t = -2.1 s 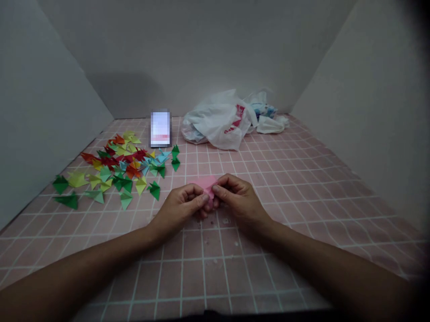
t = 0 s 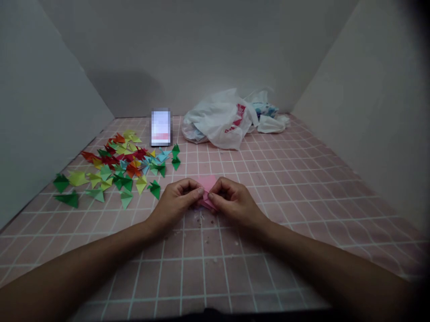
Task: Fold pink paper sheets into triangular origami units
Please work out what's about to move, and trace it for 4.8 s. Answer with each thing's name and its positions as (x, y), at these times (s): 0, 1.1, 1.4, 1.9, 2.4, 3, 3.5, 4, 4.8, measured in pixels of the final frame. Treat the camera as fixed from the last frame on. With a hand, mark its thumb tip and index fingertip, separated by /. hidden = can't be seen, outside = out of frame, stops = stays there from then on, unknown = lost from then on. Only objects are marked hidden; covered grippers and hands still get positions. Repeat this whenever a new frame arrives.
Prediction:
left hand: (206, 190)/(203, 195) (201, 188)/(205, 190) (198, 186)/(199, 191) (203, 188)/(200, 192) (203, 184)/(200, 187) (209, 193)/(206, 197) (208, 194)/(207, 197) stops

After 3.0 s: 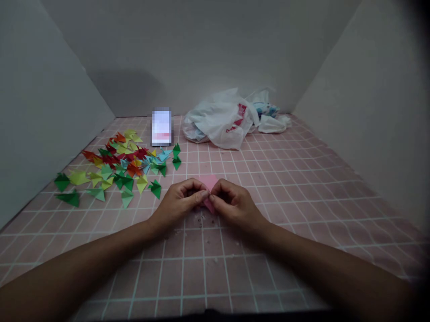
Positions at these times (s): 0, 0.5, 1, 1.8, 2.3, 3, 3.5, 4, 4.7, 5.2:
pink folded origami paper: (208, 201) (208, 202) (208, 204) (209, 203) (211, 202) (212, 205) (211, 208) (211, 212) (206, 218) (207, 216)
left hand: (210, 193)/(206, 197) (209, 193)/(207, 197) (206, 194)/(205, 197) (206, 194)/(206, 197) (205, 192)/(204, 196) (209, 197)/(206, 198) (210, 200)/(205, 204) (213, 202)/(205, 207) (209, 211)/(202, 213) (210, 209)/(201, 211)
right hand: (208, 196)/(216, 204) (208, 199)/(216, 205) (209, 199)/(214, 207) (210, 197)/(216, 204) (210, 194)/(216, 201) (209, 193)/(214, 198) (208, 199)/(210, 197) (209, 199)/(212, 199) (212, 200)/(211, 201) (205, 201)/(210, 205)

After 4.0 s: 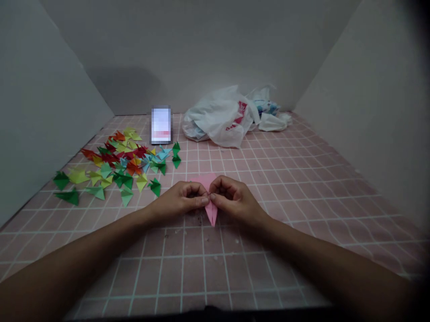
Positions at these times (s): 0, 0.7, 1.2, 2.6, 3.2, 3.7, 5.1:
pink folded origami paper: (211, 210) (205, 216) (207, 215) (207, 214) (207, 211) (210, 203) (212, 200)
left hand: (213, 200)/(204, 205) (209, 209)/(201, 211) (210, 207)/(201, 209) (209, 207)/(201, 208) (209, 204)/(202, 206) (210, 192)/(205, 195) (209, 191)/(204, 195)

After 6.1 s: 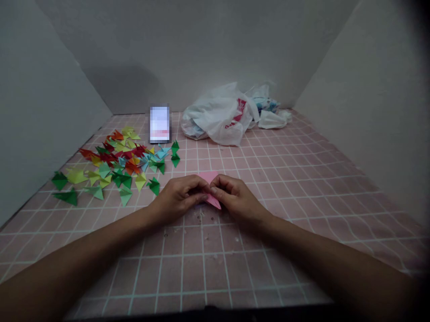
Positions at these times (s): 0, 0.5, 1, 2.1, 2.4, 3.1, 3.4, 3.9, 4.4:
left hand: (206, 195)/(209, 196) (206, 198)/(208, 196) (206, 198)/(205, 201) (208, 201)/(204, 205) (211, 200)/(205, 199) (211, 194)/(205, 187) (211, 195)/(205, 187) stops

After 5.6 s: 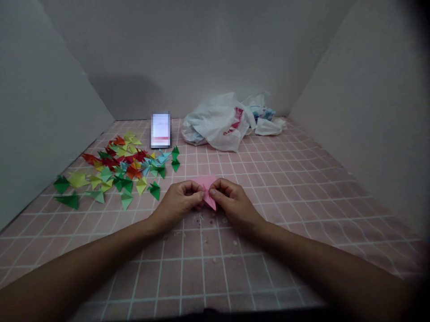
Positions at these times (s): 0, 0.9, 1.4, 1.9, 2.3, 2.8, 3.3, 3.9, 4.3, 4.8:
pink folded origami paper: (209, 198) (206, 194) (207, 195) (203, 191) (203, 193) (203, 193) (207, 192) (206, 195) stops
left hand: (207, 194)/(204, 197) (205, 187)/(202, 195) (208, 190)/(205, 196) (204, 185)/(200, 186) (204, 184)/(199, 187) (204, 187)/(196, 182) (208, 188)/(204, 189) (210, 192)/(203, 200) stops
right hand: (208, 190)/(213, 197) (205, 195)/(210, 191) (203, 194)/(210, 190) (204, 197)/(207, 184) (205, 192)/(211, 200) (205, 196)/(204, 187) (206, 191)/(212, 198) (207, 189)/(213, 199) (209, 186)/(212, 198) (208, 190)/(214, 201)

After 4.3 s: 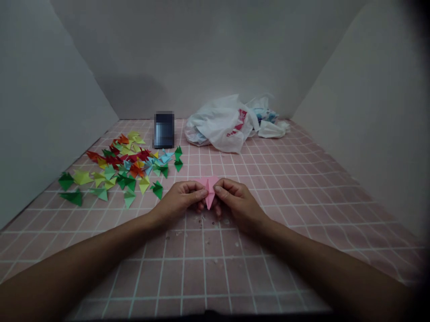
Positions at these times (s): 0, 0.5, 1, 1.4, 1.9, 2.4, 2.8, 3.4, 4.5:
pink folded origami paper: (210, 195) (210, 197) (210, 205) (210, 207) (210, 207) (211, 205) (211, 200) (214, 193) (211, 195)
left hand: (213, 192)/(205, 200) (214, 194)/(206, 202) (215, 200)/(206, 208) (216, 205)/(206, 211) (217, 208)/(203, 211) (218, 207)/(207, 211) (218, 205)/(206, 211) (213, 194)/(205, 202) (214, 198)/(203, 205)
right hand: (213, 187)/(215, 199) (211, 190)/(217, 202) (209, 193)/(214, 198) (210, 191)/(214, 199) (212, 185)/(217, 199) (211, 188)/(220, 204) (208, 192)/(218, 204) (218, 180)/(224, 192) (213, 186)/(216, 201)

